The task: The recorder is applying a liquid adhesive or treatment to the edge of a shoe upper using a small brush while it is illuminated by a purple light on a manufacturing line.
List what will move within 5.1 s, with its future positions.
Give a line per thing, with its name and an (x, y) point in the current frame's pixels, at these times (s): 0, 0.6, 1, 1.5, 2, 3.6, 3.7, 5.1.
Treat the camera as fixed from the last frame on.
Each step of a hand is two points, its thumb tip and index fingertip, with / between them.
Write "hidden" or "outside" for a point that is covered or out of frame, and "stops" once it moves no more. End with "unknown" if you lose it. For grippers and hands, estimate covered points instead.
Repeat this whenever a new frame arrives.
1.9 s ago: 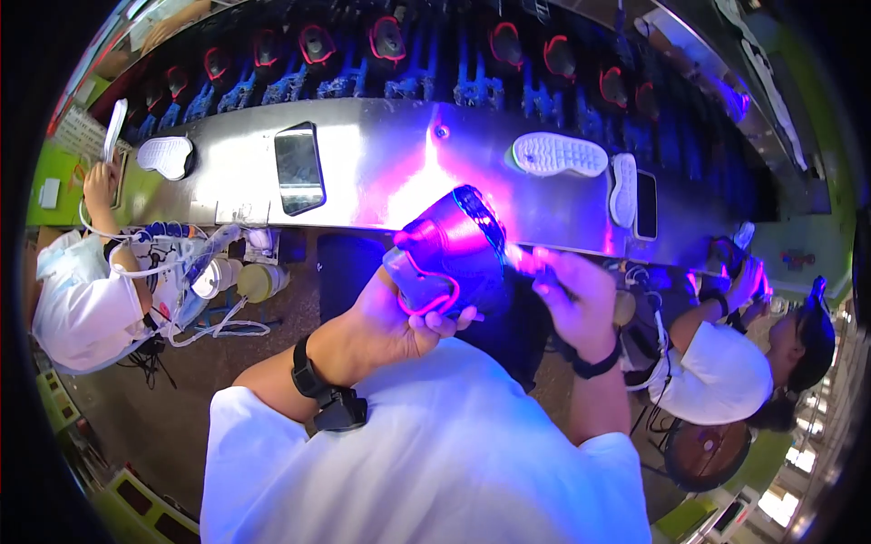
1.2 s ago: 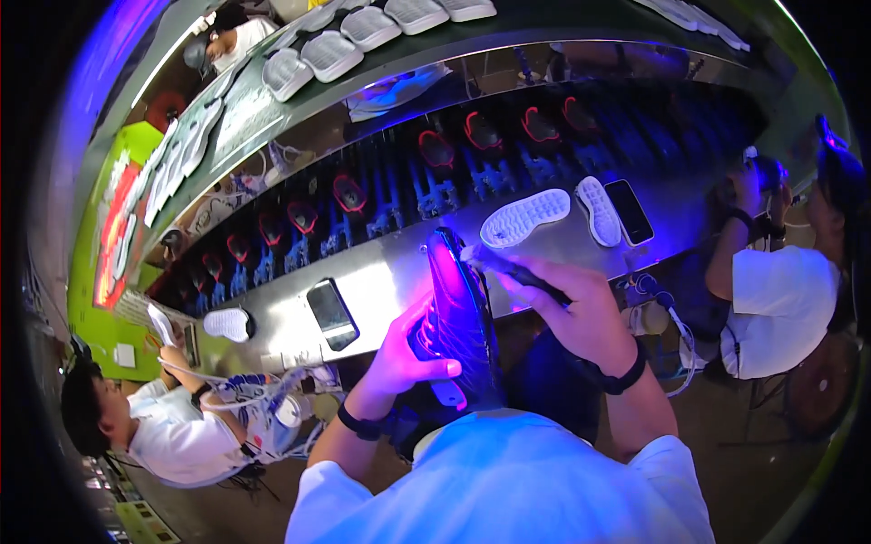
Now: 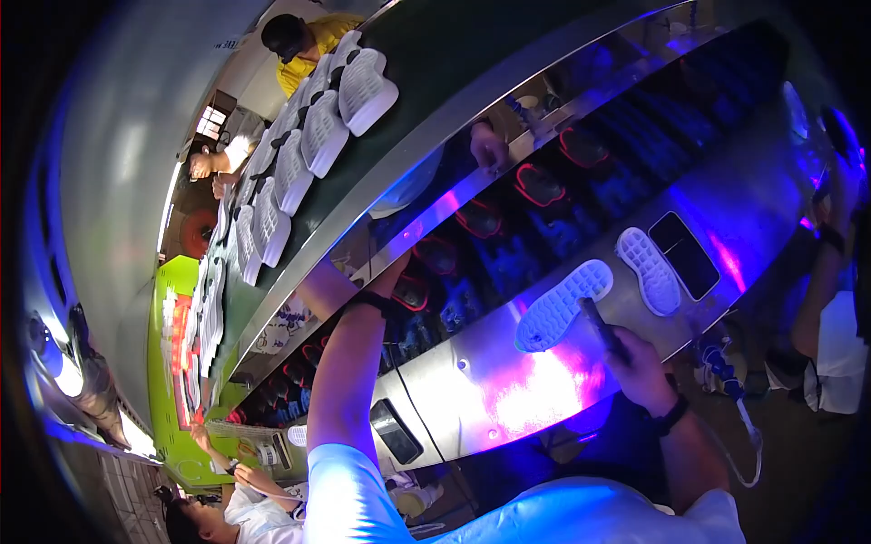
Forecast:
small adhesive brush: (603, 329) (603, 325) (581, 382) (538, 404) (558, 424) (590, 444) (589, 445) (592, 382)
black shoe upper with red trim: (479, 218) (456, 269) (443, 416) (490, 468) (502, 460) (503, 461) (503, 461) (516, 390)
left hand: (415, 255)/(405, 258) (442, 235)/(444, 238) (481, 420)/(441, 378) (532, 490)/(491, 471) (526, 488)/(509, 473) (546, 484)/(517, 456) (546, 482)/(517, 455) (522, 416)/(484, 362)
right hand: (603, 357)/(603, 334) (601, 352)/(606, 316) (585, 399)/(579, 366) (547, 417)/(538, 393) (561, 442)/(554, 413) (593, 465)/(583, 437) (593, 464)/(583, 436) (594, 404)/(584, 376)

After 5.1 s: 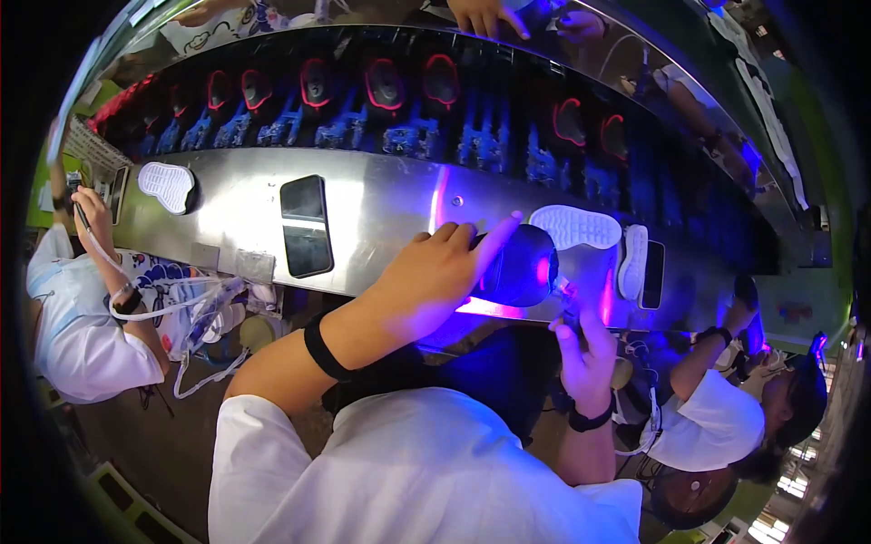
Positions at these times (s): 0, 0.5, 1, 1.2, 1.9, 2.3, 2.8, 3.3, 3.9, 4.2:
small adhesive brush: (570, 307) (576, 331) (566, 336) (546, 350) (569, 379) (588, 385) (614, 364) (608, 348) (583, 359) (629, 347)
black shoe upper with red trim: (509, 265) (502, 344) (505, 352) (503, 339) (496, 333) (510, 335) (515, 340) (515, 337) (516, 343) (526, 351)
left hand: (477, 297)/(500, 212) (490, 407)/(511, 318) (512, 381)/(515, 323) (513, 345)/(507, 308) (513, 333)/(497, 286) (523, 323)/(511, 294) (507, 302)/(516, 314) (487, 319)/(523, 346) (489, 331)/(535, 368) (495, 319)/(522, 322)
right hand: (556, 329)/(566, 297) (571, 359)/(575, 317) (567, 361)/(569, 325) (546, 374)/(545, 340) (575, 403)/(566, 370) (590, 408)/(586, 374) (616, 381)/(622, 350) (617, 367)/(617, 330) (573, 372)/(579, 344) (624, 369)/(634, 334)

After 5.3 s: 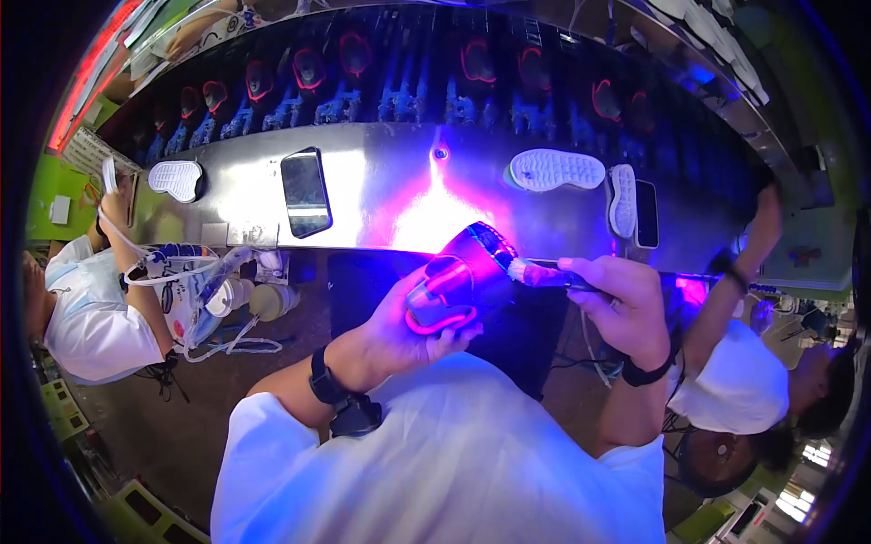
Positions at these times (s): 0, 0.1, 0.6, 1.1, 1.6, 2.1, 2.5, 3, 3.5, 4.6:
small adhesive brush: (551, 277) (546, 274) (539, 271) (590, 239) (617, 308) (608, 279) (615, 255) (607, 249) (618, 273) (543, 241)
black shoe upper with red trim: (461, 279) (455, 278) (442, 275) (491, 248) (512, 237) (538, 205) (427, 104) hidden hidden (413, 59)
black shoe upper with red trim: (533, 71) (533, 71) (533, 71) (533, 71) (533, 71) (533, 71) (533, 71) (533, 71) (547, 72) (494, 271)
left hand: (434, 264)/(480, 292) (432, 266)/(487, 314) (418, 242)/(454, 241) (490, 325)/(490, 222) (475, 231)/(524, 223) (502, 196)/(563, 219) (443, 79)/(410, 60) (448, 32)/(438, 27) (532, 49)/(521, 39) (499, 312)/(506, 282)
right hand: (573, 295)/(564, 259) (563, 293)/(552, 258) (535, 285)/(533, 252) (589, 270)/(605, 216) (613, 332)/(625, 288) (609, 305)/(620, 265) (607, 278)/(612, 252) (598, 271)/(602, 257) (609, 288)/(612, 275) (544, 254)/(544, 236)

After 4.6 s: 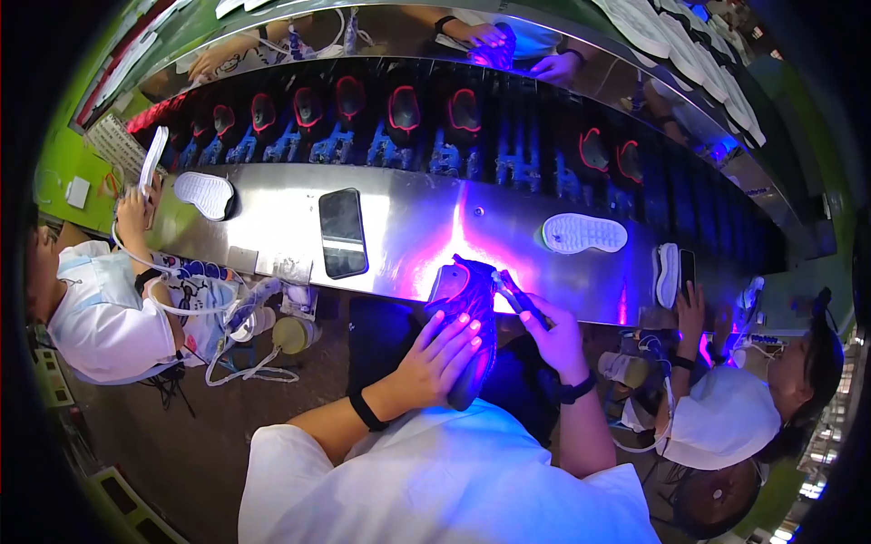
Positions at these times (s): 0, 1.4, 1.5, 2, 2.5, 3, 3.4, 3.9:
small adhesive brush: (523, 301) (561, 363) (565, 367) (606, 359) (623, 298) (623, 295) (610, 316) (611, 317)
black shoe upper with red trim: (463, 326) (525, 327) (534, 330) (577, 301) (582, 252) (571, 302) (571, 322) (585, 327)
left hand: (468, 370)/(475, 339) (521, 360)/(536, 315) (530, 355)/(545, 310) (576, 330)/(578, 268) (537, 279)/(559, 216) (544, 357)/(563, 273) (559, 361)/(561, 306) (576, 339)/(568, 303)
right hand: (522, 314)/(524, 296) (559, 380)/(558, 357) (562, 385)/(561, 362) (600, 378)/(611, 355) (611, 313)/(621, 289) (622, 317)/(623, 289) (611, 336)/(613, 307) (608, 334)/(612, 310)

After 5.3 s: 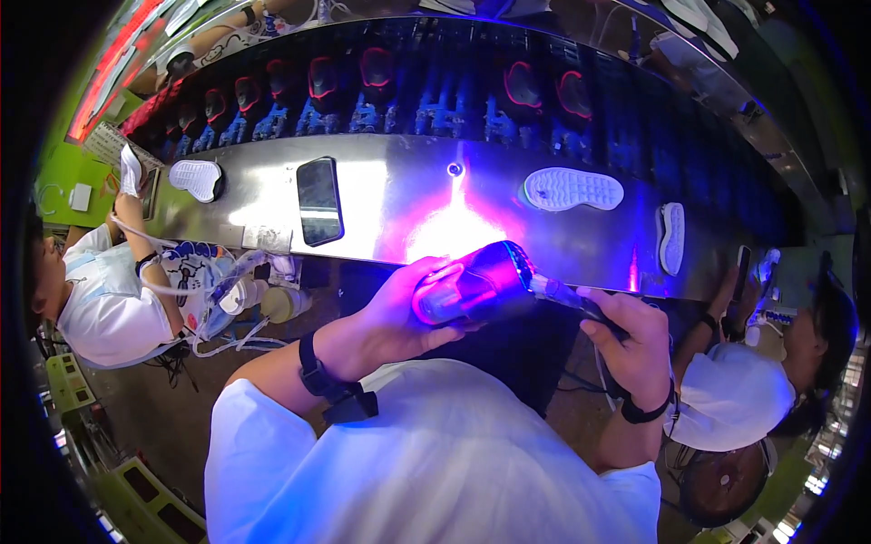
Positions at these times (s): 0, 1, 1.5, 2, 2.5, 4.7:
small adhesive brush: (574, 301) (534, 272) (592, 254) (587, 235) (589, 234) (539, 331)
black shoe upper with red trim: (472, 284) (454, 254) (421, 108) hidden hidden (412, 71)
black shoe upper with red trim: (574, 94) (574, 94) (574, 94) (574, 94) (558, 112) (474, 291)
left hand: (441, 253)/(473, 273) (446, 269)/(466, 208) (450, 88)/(431, 67) (468, 43)/(461, 30) (542, 74)/(530, 77) (483, 343)/(496, 293)
right hand: (581, 326)/(583, 288) (527, 289)/(535, 257) (585, 279)/(591, 257) (577, 260)/(585, 240) (580, 251)/(591, 235) (538, 349)/(536, 327)

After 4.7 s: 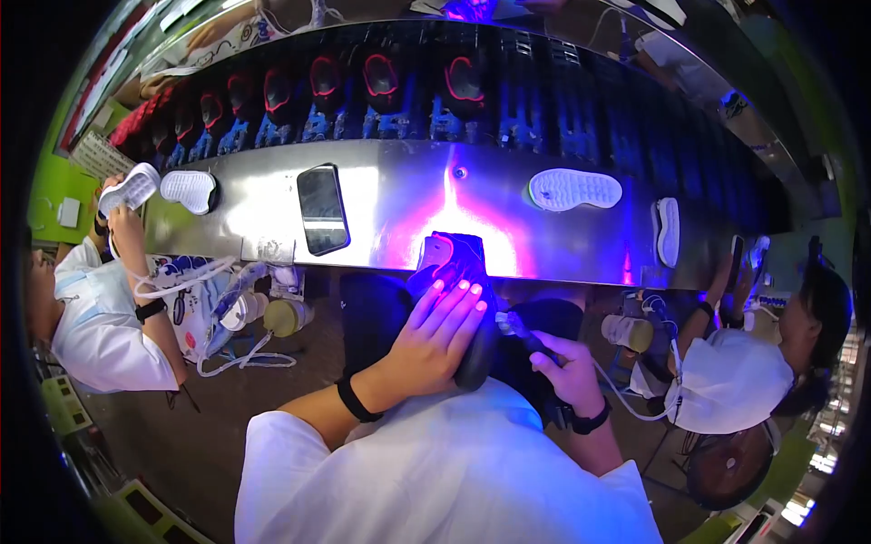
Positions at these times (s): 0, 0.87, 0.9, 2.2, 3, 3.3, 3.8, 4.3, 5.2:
small adhesive brush: (529, 339) (581, 339) (584, 335) (603, 269) (595, 315) (585, 309) (604, 336) (630, 334) (622, 277)
black shoe upper with red trim: (456, 302) (530, 275) (529, 272) (541, 281) (562, 300) (548, 296) (540, 288) (554, 284) (531, 288)
left hand: (470, 356)/(480, 303) (548, 307)/(548, 242) (550, 304)/(549, 237) (536, 346)/(548, 256) (565, 311)/(554, 277) (547, 303)/(536, 263) (548, 292)/(529, 260) (552, 265)/(535, 254) (502, 276)/(546, 309)
right hand: (530, 359)/(525, 335) (573, 361)/(579, 334) (579, 356)/(587, 329) (604, 291)/(605, 258) (598, 334)/(596, 308) (589, 333)/(584, 306) (605, 359)/(602, 332) (629, 354)/(630, 328) (628, 299)/(625, 263)

